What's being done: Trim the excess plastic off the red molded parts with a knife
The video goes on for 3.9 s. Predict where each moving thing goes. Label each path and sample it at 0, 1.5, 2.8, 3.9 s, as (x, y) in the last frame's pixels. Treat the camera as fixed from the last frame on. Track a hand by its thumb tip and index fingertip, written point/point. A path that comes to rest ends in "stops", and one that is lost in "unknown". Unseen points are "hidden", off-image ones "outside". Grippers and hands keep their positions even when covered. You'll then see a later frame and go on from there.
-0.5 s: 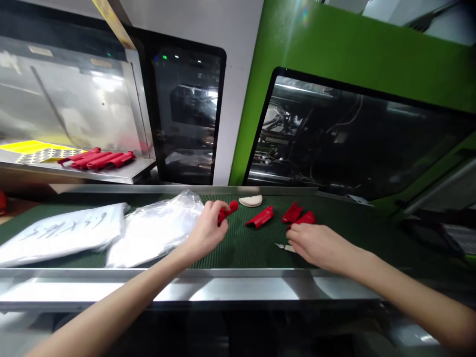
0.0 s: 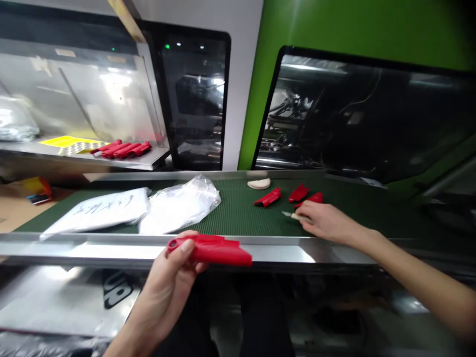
red molded plastic part: (210, 250) outside outside outside
craft knife with cream handle: (297, 217) (246, 344) outside hidden
left hand: (195, 237)/(196, 232) outside (206, 348)/(222, 350) (204, 317)/(221, 324)
right hand: (303, 220)/(301, 221) outside/(239, 347) outside unknown

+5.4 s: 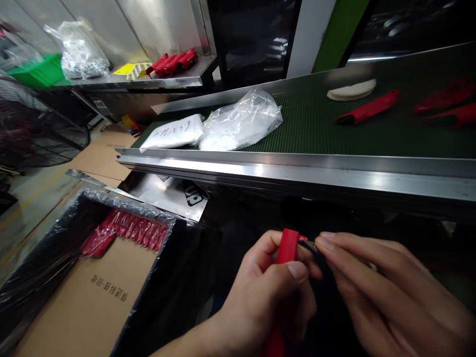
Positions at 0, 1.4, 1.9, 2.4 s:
red molded plastic part: (282, 288) (272, 330) (268, 312) (276, 301)
craft knife with cream handle: (312, 247) hidden (369, 279) (394, 283)
left hand: (304, 261)/(306, 263) (286, 279)/(342, 341) (276, 261)/(334, 324) (279, 250)/(322, 271)

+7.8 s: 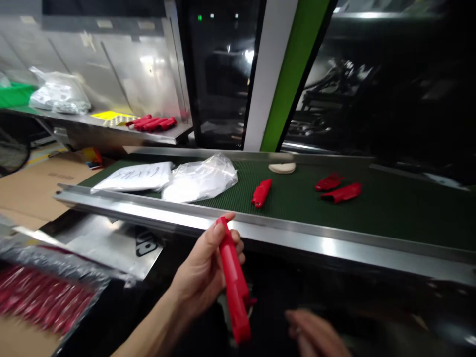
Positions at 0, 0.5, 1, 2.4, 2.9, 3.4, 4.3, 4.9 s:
red molded plastic part: (234, 281) (210, 354) outside (200, 319) (204, 310) (207, 332) outside outside
craft knife with cream handle: hidden (240, 289) (232, 295) outside (236, 325) (249, 295) (247, 307) (244, 310)
left hand: (227, 223)/(235, 219) (218, 284)/(228, 296) (211, 298)/(225, 308) (206, 269)/(217, 277) (205, 260)/(223, 265) (238, 335)/(227, 304) (234, 340)/(230, 321) (225, 351)/(232, 326)

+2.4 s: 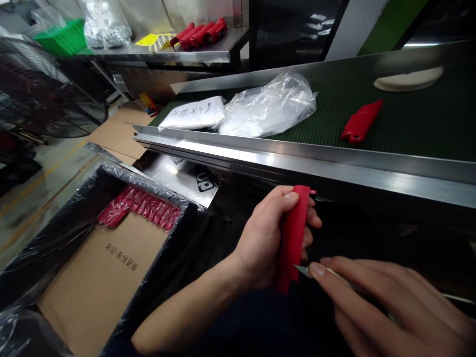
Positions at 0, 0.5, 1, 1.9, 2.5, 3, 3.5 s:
red molded plastic part: (292, 238) (293, 231) (307, 250) (309, 275) (310, 282) (303, 288) (301, 290)
craft knife with cream handle: (312, 273) (335, 250) (358, 228) (352, 239) (346, 240) (348, 250) (402, 254)
left hand: (297, 193)/(310, 204) (293, 184)/(313, 194) (366, 262)/(328, 231) (365, 266)/(336, 247) (357, 274)/(344, 252) (346, 267)/(349, 258) (330, 256)/(363, 298)

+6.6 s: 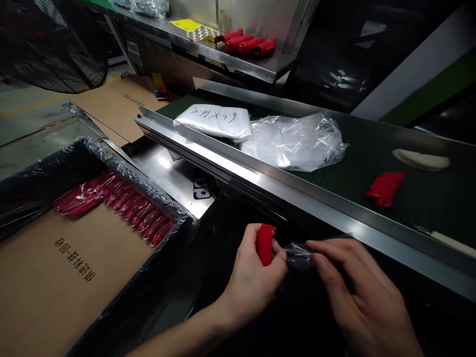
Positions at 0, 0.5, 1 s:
red molded plastic part: (265, 244) (312, 278) hidden
small clear plastic bag: (299, 257) (321, 302) (292, 280)
left hand: (285, 253)/(275, 240) (295, 283)/(297, 251) (290, 264)/(287, 264)
right hand: (323, 259)/(311, 245) (337, 299)/(328, 281) unknown

